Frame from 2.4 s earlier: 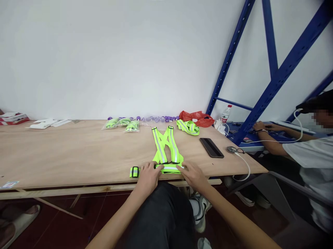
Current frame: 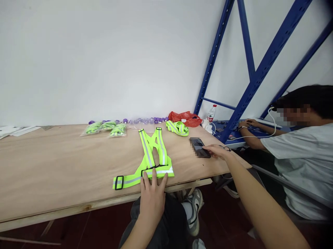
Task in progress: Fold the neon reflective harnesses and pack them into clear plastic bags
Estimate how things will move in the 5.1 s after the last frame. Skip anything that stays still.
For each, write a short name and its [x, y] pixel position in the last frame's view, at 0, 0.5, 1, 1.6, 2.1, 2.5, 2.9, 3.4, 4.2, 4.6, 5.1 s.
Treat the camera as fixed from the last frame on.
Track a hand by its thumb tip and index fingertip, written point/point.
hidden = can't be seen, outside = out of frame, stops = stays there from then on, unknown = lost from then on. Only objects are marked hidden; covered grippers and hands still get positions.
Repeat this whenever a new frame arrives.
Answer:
left hand: [162, 192]/[167, 173] [164, 192]/[168, 173] [163, 189]/[166, 172] [148, 187]/[155, 169] [121, 189]/[120, 170] [120, 184]/[121, 173] [126, 188]/[127, 173] [124, 184]/[123, 174] [121, 180]/[119, 174] [119, 182]/[118, 173] [127, 177]/[127, 169]
right hand: [201, 146]/[205, 149] [200, 150]/[206, 150] [201, 144]/[207, 145] [154, 182]/[150, 165] [151, 187]/[146, 173] [151, 188]/[144, 172] [148, 190]/[144, 173] [148, 190]/[144, 173] [151, 188]/[145, 173] stops

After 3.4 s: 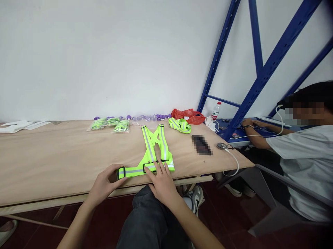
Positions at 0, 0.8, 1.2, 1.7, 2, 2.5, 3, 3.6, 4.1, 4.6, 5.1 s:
left hand: [127, 176]/[126, 167] [124, 172]/[122, 166] [122, 173]/[121, 165] [130, 168]/[130, 162] [122, 167]/[119, 159] [119, 182]/[123, 173] [114, 181]/[117, 172] [125, 173]/[124, 164] [156, 153]/[152, 149] [151, 151]/[150, 147] [171, 172]/[167, 161]
right hand: [149, 183]/[145, 167] [152, 181]/[146, 167] [151, 182]/[146, 167] [151, 181]/[146, 167] [152, 181]/[146, 167] [151, 184]/[146, 167] [146, 187]/[143, 170] [149, 186]/[142, 170] [149, 185]/[144, 167] [150, 182]/[145, 167] [149, 187]/[148, 177]

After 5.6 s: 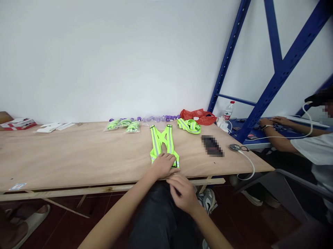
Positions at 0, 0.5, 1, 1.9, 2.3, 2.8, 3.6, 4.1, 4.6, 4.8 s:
neon yellow reflective harness: [163, 148] [163, 148] [162, 149] [161, 150] [160, 150] [161, 151] [161, 157] [160, 156] [159, 152] [159, 152]
left hand: [179, 169]/[176, 160] [174, 168]/[177, 155] [157, 167]/[157, 157] [153, 168]/[156, 157] [153, 169]/[158, 161] [156, 172]/[159, 165] [157, 180]/[158, 174] [155, 180]/[158, 172] [156, 169]/[156, 166] [153, 159]/[152, 165]
right hand: [173, 183]/[164, 181] [166, 172]/[169, 153] [168, 171]/[165, 160] [172, 166]/[167, 161] [173, 167]/[167, 162] [173, 169]/[167, 164] [175, 178]/[169, 168] [175, 178]/[169, 171] [171, 166]/[167, 164] [168, 158]/[167, 160]

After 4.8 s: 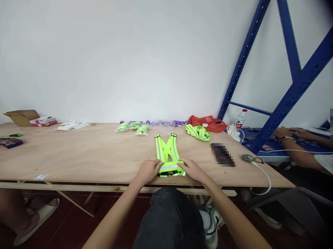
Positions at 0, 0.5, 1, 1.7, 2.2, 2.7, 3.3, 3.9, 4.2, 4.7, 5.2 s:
left hand: [162, 163]/[161, 169] [161, 162]/[162, 163] [163, 165]/[169, 163] [170, 184]/[171, 165] [171, 181]/[172, 163] [172, 182]/[173, 166] [173, 183]/[170, 166] [167, 180]/[169, 170] [167, 176]/[169, 170] [169, 163]/[169, 165] [168, 156]/[167, 162]
right hand: [178, 163]/[175, 165] [177, 162]/[178, 168] [182, 169]/[177, 169] [180, 174]/[172, 169] [173, 168]/[169, 164] [176, 181]/[172, 169] [184, 184]/[175, 175] [183, 180]/[175, 171] [184, 175]/[175, 167] [180, 162]/[175, 159] [181, 156]/[178, 152]

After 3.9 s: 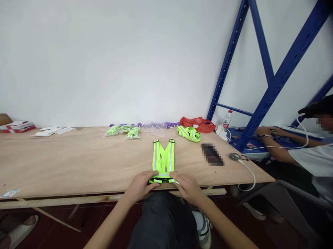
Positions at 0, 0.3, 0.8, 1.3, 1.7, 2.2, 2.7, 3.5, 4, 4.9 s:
left hand: [159, 184]/[160, 173] [159, 180]/[161, 173] [160, 166]/[160, 168] [160, 159]/[158, 166] [159, 158]/[160, 162] [162, 160]/[159, 166] [162, 166]/[162, 168] [166, 180]/[163, 164] [166, 179]/[162, 165] [166, 177]/[165, 163]
right hand: [175, 182]/[167, 174] [176, 178]/[166, 170] [172, 164]/[167, 161] [173, 159]/[170, 154] [171, 159]/[170, 163] [174, 159]/[173, 162] [173, 164]/[171, 163] [171, 167]/[171, 161] [171, 167]/[171, 162] [171, 166]/[170, 163]

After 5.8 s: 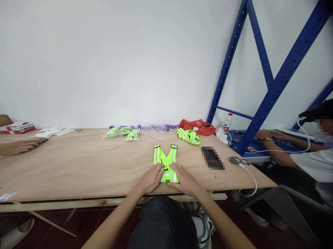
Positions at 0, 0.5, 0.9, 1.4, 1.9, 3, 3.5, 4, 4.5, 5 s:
neon yellow reflective harness: [166, 165] [166, 164] [166, 164] [166, 164] [166, 163] [165, 159] [165, 159] [166, 160] [166, 175] [165, 177]
left hand: [163, 171]/[166, 167] [163, 173]/[164, 167] [159, 170]/[164, 167] [161, 177]/[162, 169] [161, 176]/[162, 170] [160, 155]/[160, 161] [162, 155]/[160, 153] [161, 157]/[163, 157] [158, 174]/[161, 170] [164, 190]/[163, 174]
right hand: [168, 184]/[169, 166] [169, 184]/[169, 170] [171, 178]/[169, 167] [171, 182]/[170, 169] [172, 178]/[170, 170] [170, 153]/[172, 160] [170, 154]/[171, 154] [171, 156]/[171, 159] [167, 195]/[166, 171] [165, 193]/[164, 173]

